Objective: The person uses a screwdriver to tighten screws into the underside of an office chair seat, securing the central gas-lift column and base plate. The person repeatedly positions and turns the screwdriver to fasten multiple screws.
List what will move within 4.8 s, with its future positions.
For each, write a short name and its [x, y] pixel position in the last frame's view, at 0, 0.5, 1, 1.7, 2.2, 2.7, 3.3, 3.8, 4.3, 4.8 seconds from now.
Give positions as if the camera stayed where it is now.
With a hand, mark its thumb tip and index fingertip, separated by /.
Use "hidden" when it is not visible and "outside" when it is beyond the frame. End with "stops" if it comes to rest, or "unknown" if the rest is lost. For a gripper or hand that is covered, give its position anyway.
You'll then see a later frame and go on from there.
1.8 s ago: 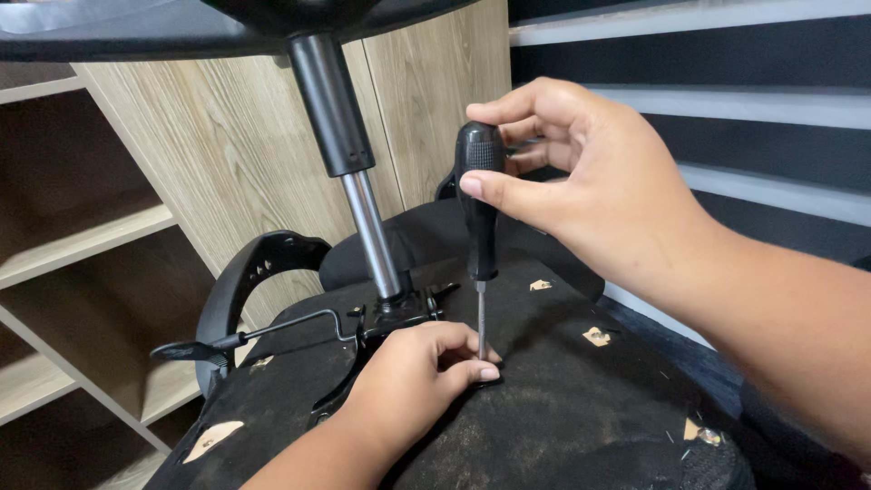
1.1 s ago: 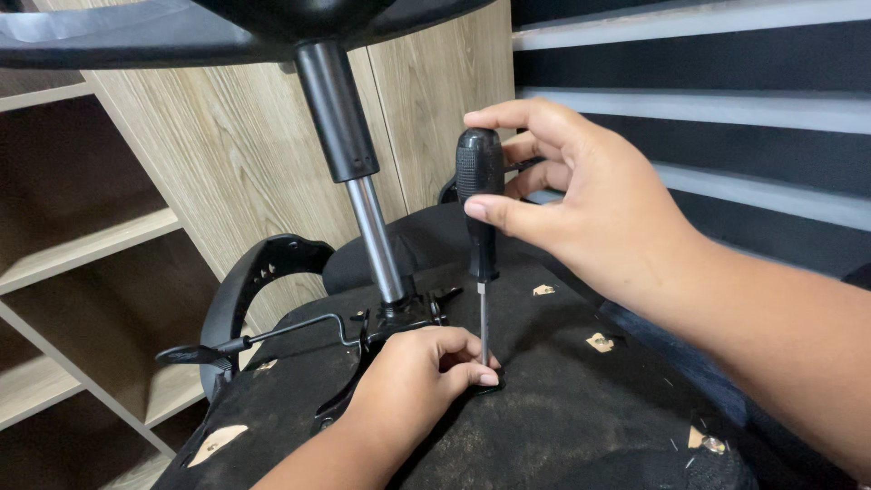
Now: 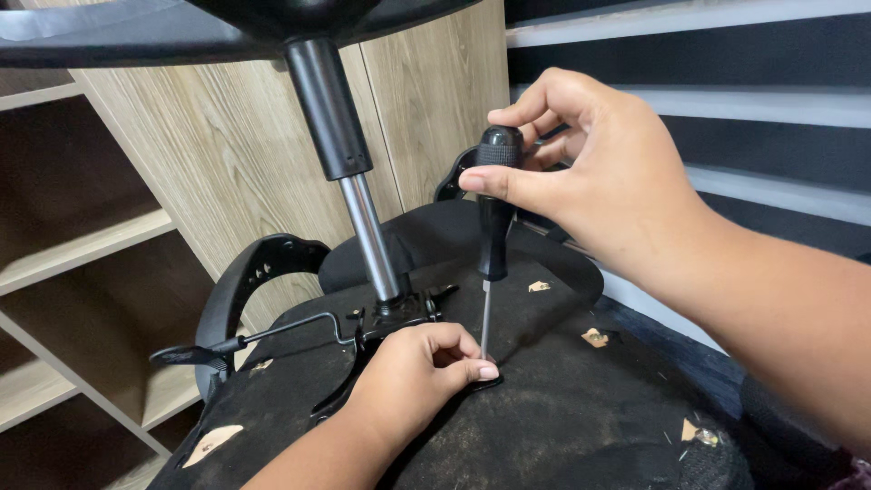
black-handled flathead screwdriver: [494, 242] [493, 240] [484, 242] [483, 243] [489, 243] [478, 239] [475, 234] [462, 280] [484, 235] [508, 227]
left hand: [492, 372]/[477, 375] [491, 372]/[472, 372] [495, 373]/[474, 373] [470, 186]/[497, 187] [499, 212]/[513, 189] [498, 236]/[499, 221] [494, 249]/[468, 224] [464, 304]/[454, 268] [513, 328]/[493, 307] [493, 385]/[484, 370]
right hand: [469, 185]/[493, 136] [477, 181]/[499, 134] [475, 187]/[478, 136] [471, 154]/[472, 130] [488, 167]/[490, 131] [471, 167]/[470, 116] [465, 186]/[459, 124] [452, 299]/[456, 274] [472, 188]/[503, 95] [493, 170]/[532, 90]

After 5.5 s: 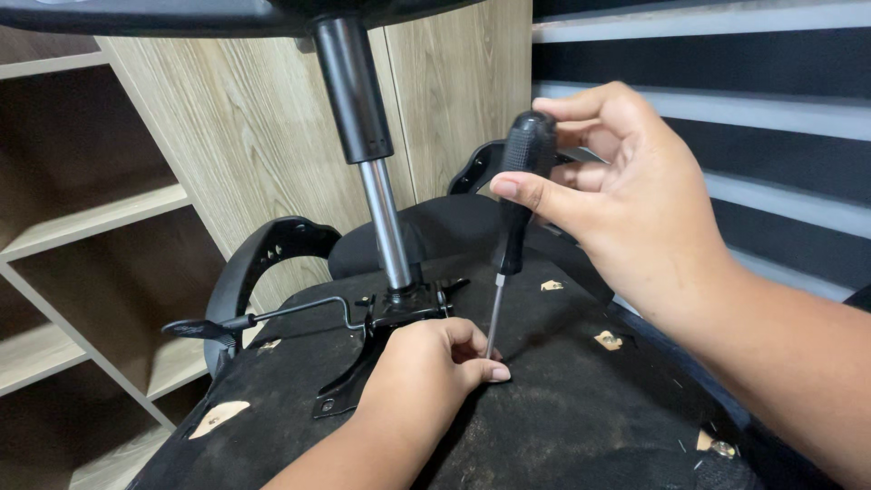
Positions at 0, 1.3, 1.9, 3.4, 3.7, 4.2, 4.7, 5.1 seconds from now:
black-handled flathead screwdriver: [514, 234] [502, 235] [500, 231] [490, 235] [493, 226] [488, 231] [496, 237] [485, 235]
left hand: [501, 370]/[484, 367] [513, 365]/[485, 365] [509, 361]/[482, 363] [501, 378]/[472, 370] [486, 290]/[495, 300] [474, 193]/[503, 186] [505, 216]/[503, 219] [500, 255]/[491, 235]
right hand: [510, 185]/[536, 114] [506, 183]/[509, 113] [503, 196]/[504, 110] [466, 161]/[477, 126] [491, 138]/[479, 111] [496, 140]/[475, 118] [505, 136]/[479, 112] [475, 156]/[453, 109]

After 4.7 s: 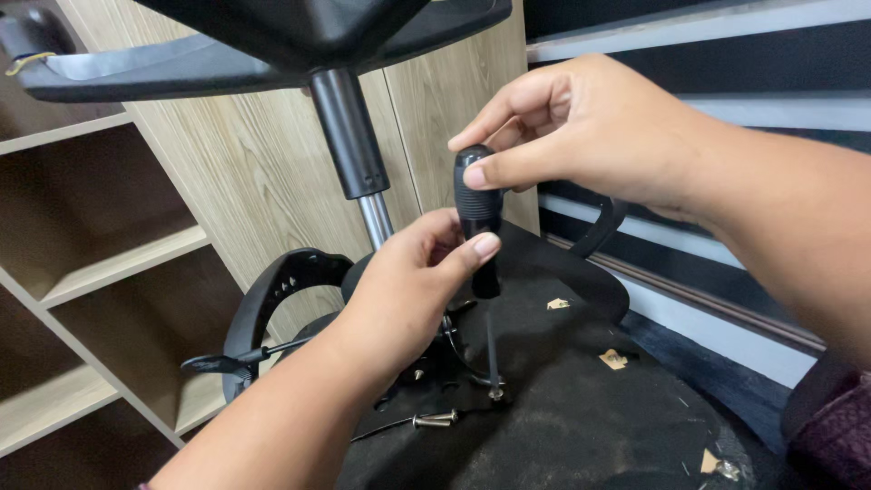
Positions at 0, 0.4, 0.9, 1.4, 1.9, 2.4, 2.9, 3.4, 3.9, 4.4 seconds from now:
left hand: [494, 244]/[495, 245] [492, 281]/[484, 261] [492, 279]/[510, 262] [485, 279]/[506, 260] [496, 288]/[480, 270] [502, 288]/[480, 273] [504, 292]/[481, 279] [496, 286]/[481, 282] [491, 281]/[493, 270] [500, 290]/[484, 278]
right hand: [479, 173]/[456, 150] [450, 196]/[431, 151] [476, 172]/[475, 159] [481, 155]/[458, 145] [451, 182]/[471, 154] [451, 180]/[472, 159] [460, 193]/[460, 165] [453, 187]/[445, 161] [468, 176]/[468, 157] [461, 178]/[456, 162]

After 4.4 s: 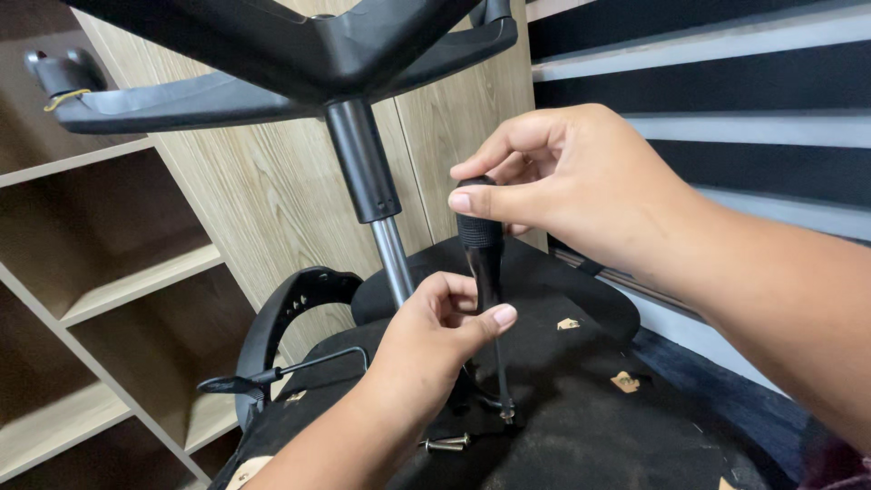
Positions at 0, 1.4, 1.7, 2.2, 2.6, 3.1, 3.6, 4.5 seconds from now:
black-handled flathead screwdriver: [487, 286] [490, 282] [484, 284] [491, 284] [484, 280] [470, 290] [481, 283] [479, 286]
left hand: [508, 311]/[492, 299] [498, 307]/[497, 291] [483, 307]/[504, 292] [490, 313]/[514, 296] [501, 302]/[496, 294] [501, 310]/[486, 296] [501, 296]/[472, 281] [521, 391]/[512, 359]
right hand: [471, 205]/[466, 189] [457, 202]/[467, 189] [453, 201]/[442, 175] [474, 186]/[465, 172] [464, 203]/[460, 181] [432, 237]/[440, 192] [426, 220]/[464, 187] [466, 192]/[449, 178]

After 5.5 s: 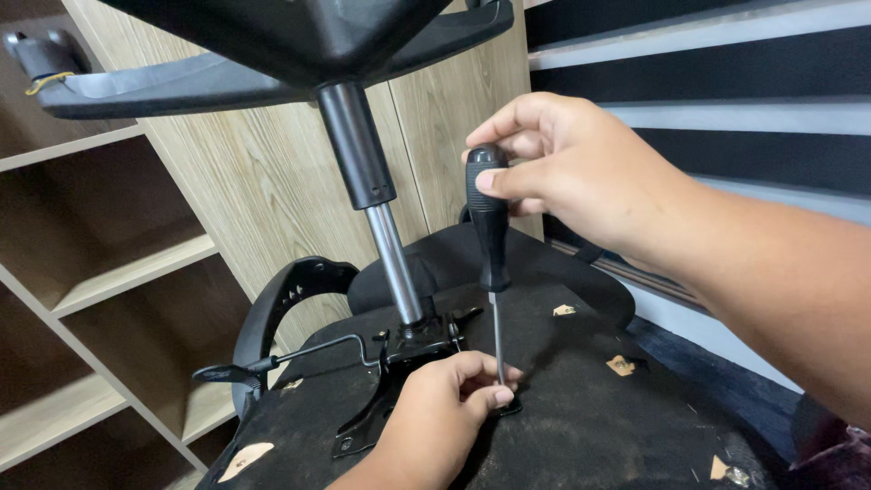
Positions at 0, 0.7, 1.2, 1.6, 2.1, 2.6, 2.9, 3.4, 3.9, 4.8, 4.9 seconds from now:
black-handled flathead screwdriver: [494, 264] [484, 268] [492, 278] [416, 295] [359, 376] [359, 379] [358, 378] [360, 383] [353, 380] stops
silver screw: [505, 396] [505, 396] [505, 396] [505, 396] hidden hidden hidden [473, 426] stops
left hand: [506, 398]/[511, 384] [512, 391]/[510, 379] [478, 267]/[486, 237] [440, 308]/[438, 281] [344, 356]/[360, 365] [341, 364]/[358, 373] [339, 363]/[358, 369] [339, 367]/[355, 372] [329, 366]/[349, 369] [320, 363]/[344, 361] [320, 362]/[345, 362]
right hand: [478, 180]/[468, 147] [442, 212]/[470, 163] [484, 212]/[473, 180] [473, 347]/[471, 292] [486, 408]/[502, 395] [491, 411]/[494, 398] [483, 420]/[479, 402] [478, 444]/[459, 446] [466, 437]/[460, 382] [455, 443]/[443, 380] [458, 413]/[458, 364]

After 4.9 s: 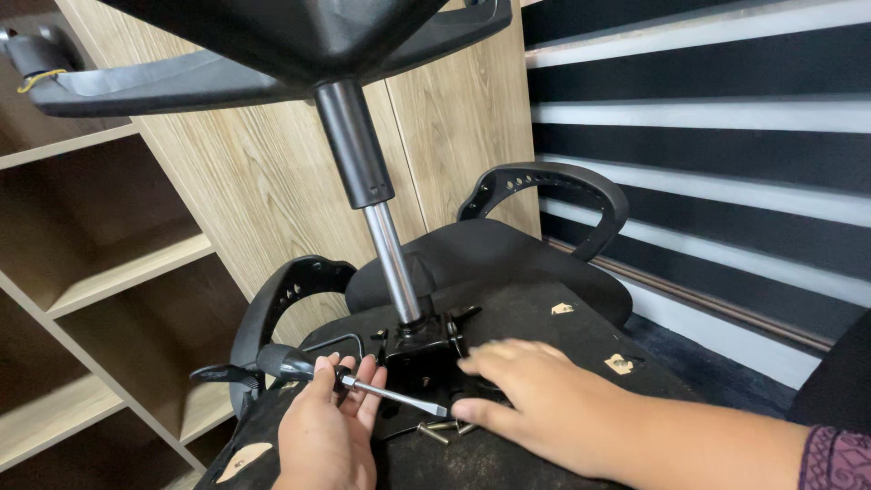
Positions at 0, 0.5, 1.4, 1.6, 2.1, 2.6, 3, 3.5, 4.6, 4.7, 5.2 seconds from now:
black-handled flathead screwdriver: [346, 381] [349, 382] [349, 384] [348, 385] [346, 386] [340, 391] [340, 392] [340, 396] [335, 394] [336, 394] [387, 349]
silver screw: [467, 427] [467, 427] [467, 427] [467, 427] hidden hidden hidden hidden [523, 397] [520, 397] hidden
left hand: [317, 362]/[342, 362] [318, 364]/[344, 364] [318, 365]/[346, 366] [318, 367]/[345, 367] [314, 365]/[342, 363] [310, 367]/[340, 365] [311, 368]/[338, 365] [310, 373]/[337, 369] [305, 375]/[332, 371] [305, 375]/[330, 370] [382, 323]/[394, 303]
right hand: [456, 411]/[456, 361] [499, 384]/[486, 384] [489, 422]/[468, 391] [486, 419]/[446, 386] [461, 453]/[422, 431] [481, 461]/[407, 464] [449, 484]/[418, 483] [476, 473]/[456, 481] [467, 364]/[477, 368] [478, 361]/[473, 370] [462, 316]/[472, 356]

